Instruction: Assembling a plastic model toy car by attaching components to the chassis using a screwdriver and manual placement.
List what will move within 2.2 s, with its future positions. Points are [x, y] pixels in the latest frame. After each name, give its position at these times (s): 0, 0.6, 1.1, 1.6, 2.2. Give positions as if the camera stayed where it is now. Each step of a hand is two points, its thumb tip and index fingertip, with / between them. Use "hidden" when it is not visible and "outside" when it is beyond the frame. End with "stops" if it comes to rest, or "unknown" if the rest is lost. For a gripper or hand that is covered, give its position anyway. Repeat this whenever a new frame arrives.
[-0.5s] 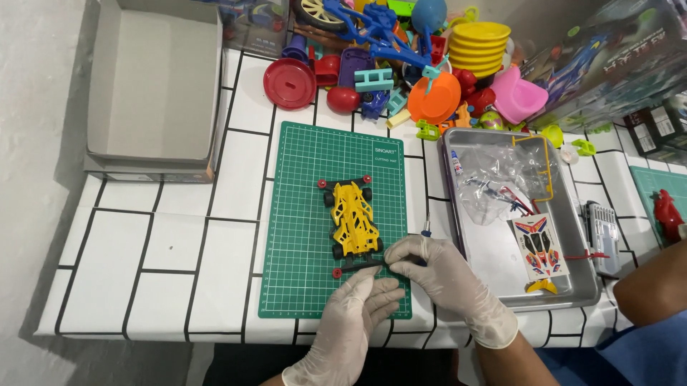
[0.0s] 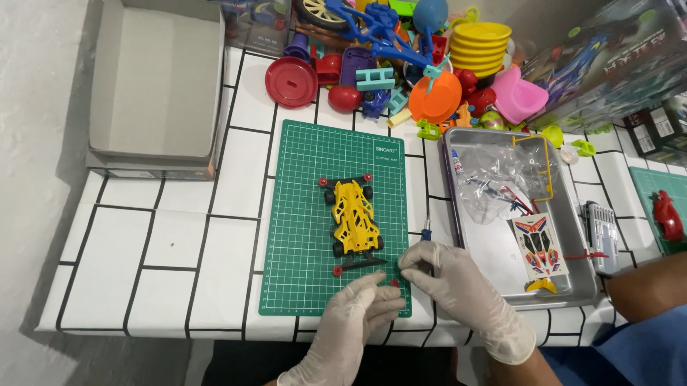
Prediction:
small red roller: [394, 283] [398, 286] [401, 271] [398, 269] [386, 264]
left hand: [373, 287]/[388, 274] [392, 275]/[386, 288] [397, 273]/[399, 271] [385, 290]/[376, 260] [375, 285]/[372, 259]
right hand: [404, 271]/[403, 271] [432, 288]/[430, 286] [412, 282]/[413, 276] [403, 267]/[401, 263] [389, 260]/[390, 257]

